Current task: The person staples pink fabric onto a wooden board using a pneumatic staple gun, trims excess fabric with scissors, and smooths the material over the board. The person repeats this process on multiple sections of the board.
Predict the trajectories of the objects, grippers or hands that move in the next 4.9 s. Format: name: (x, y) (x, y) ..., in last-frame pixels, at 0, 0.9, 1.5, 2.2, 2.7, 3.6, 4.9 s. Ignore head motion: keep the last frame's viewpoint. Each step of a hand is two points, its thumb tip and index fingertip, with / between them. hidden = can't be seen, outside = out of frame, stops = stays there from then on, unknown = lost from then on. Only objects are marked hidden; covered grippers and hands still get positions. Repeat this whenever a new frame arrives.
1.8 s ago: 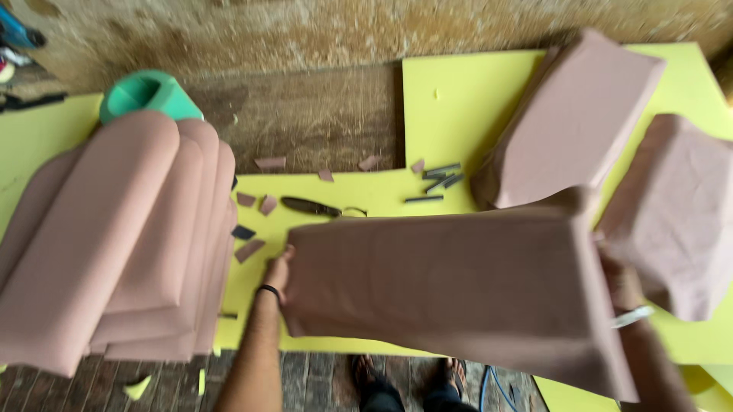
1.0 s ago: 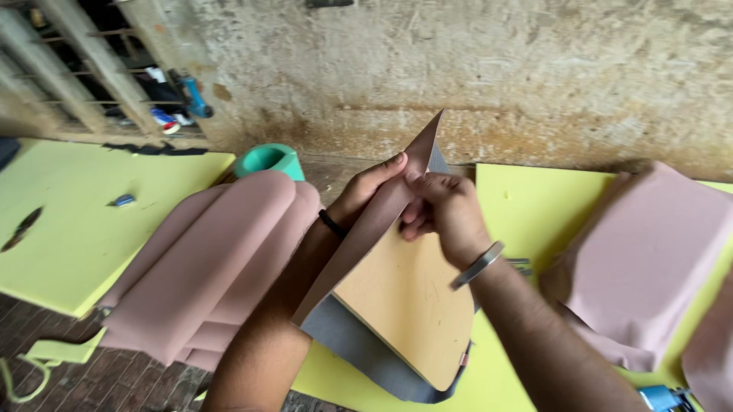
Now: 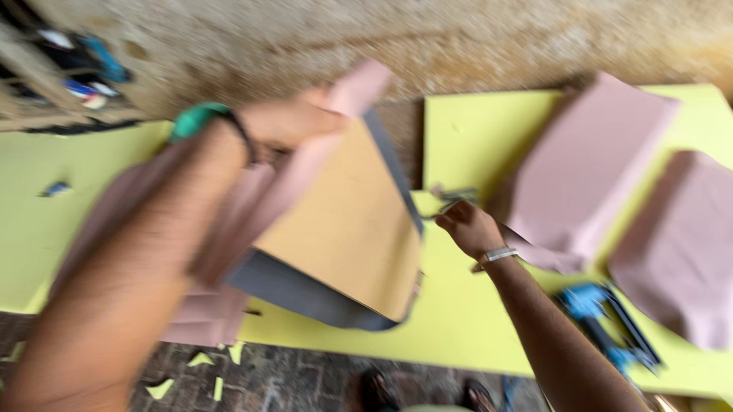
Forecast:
wooden board with pink fabric cover: (338, 223) (360, 222) (354, 224) (375, 205) (370, 192) (361, 199) (378, 217)
blue pneumatic staple gun: (605, 324) (489, 168) (466, 229) (472, 285) (472, 285) (472, 285) (441, 189)
left hand: (343, 123)/(350, 105) (369, 139)/(401, 73) (376, 142)/(385, 53) (320, 140)/(367, 95) (339, 202)/(328, 153) (325, 162)/(318, 134) (357, 206)/(345, 137)
right hand: (439, 219)/(447, 213) (472, 193)/(465, 171) (444, 239)/(453, 231) (321, 274)/(341, 198) (337, 197)/(350, 135) (330, 236)/(328, 202) (446, 233)/(437, 213)

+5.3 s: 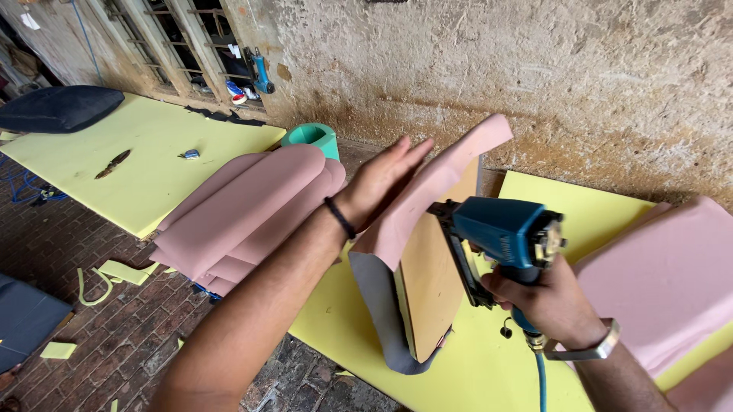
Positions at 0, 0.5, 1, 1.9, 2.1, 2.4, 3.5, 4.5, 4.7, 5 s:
wooden board with pink fabric cover: (426, 252) (424, 252) (420, 264) (418, 253) (461, 255) (500, 245) (399, 333) (456, 372) stops
blue pneumatic staple gun: (498, 246) (516, 233) (490, 237) (529, 385) (529, 385) (529, 385) outside (475, 368) (474, 366) (469, 352)
left hand: (413, 142)/(441, 144) (420, 195)/(456, 131) (416, 246)/(428, 153) (407, 211)/(426, 171) (451, 235)/(474, 209) (399, 298)/(412, 288) (302, 317)/(300, 314) (306, 332)/(309, 340) (275, 353)/(261, 360) (331, 345)/(328, 349)
right hand: (488, 282)/(491, 262) (505, 269)/(510, 257) (482, 278)/(482, 254) (512, 353)/(522, 310) (501, 272)/(504, 221) (542, 220)/(589, 197) outside/(574, 403) (471, 401)/(471, 371) (474, 408)/(476, 375) (468, 390)/(470, 362)

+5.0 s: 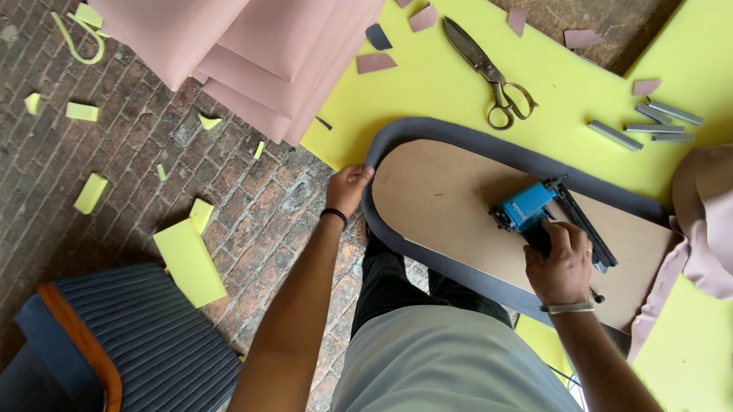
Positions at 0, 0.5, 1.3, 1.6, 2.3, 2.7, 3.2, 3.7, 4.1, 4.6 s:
wooden board with pink fabric cover: (521, 229) (523, 221) (527, 227) (536, 228) (534, 236) (540, 241) (536, 240) (520, 241) (521, 244) (526, 251)
blue pneumatic staple gun: (547, 223) (543, 223) (543, 223) (543, 223) (563, 231) (456, 211) (483, 212) (541, 237) (541, 251) (541, 251)
left hand: (368, 168)/(363, 169) (388, 181)/(385, 181) (383, 170)/(405, 176) (416, 159)/(439, 177) (424, 198)/(424, 203) (429, 198)/(428, 176) (430, 204)/(425, 185) (430, 152)/(423, 146) (414, 171)/(416, 169) (449, 166)/(457, 184)
right hand: (520, 246)/(536, 222) (393, 222)/(397, 183) (401, 181)/(399, 199) (414, 177)/(411, 195) (524, 261)/(596, 223) (461, 236)/(476, 239) (475, 231)/(498, 242) (508, 239)/(523, 228) (439, 159)/(424, 185) (443, 190)/(434, 209)

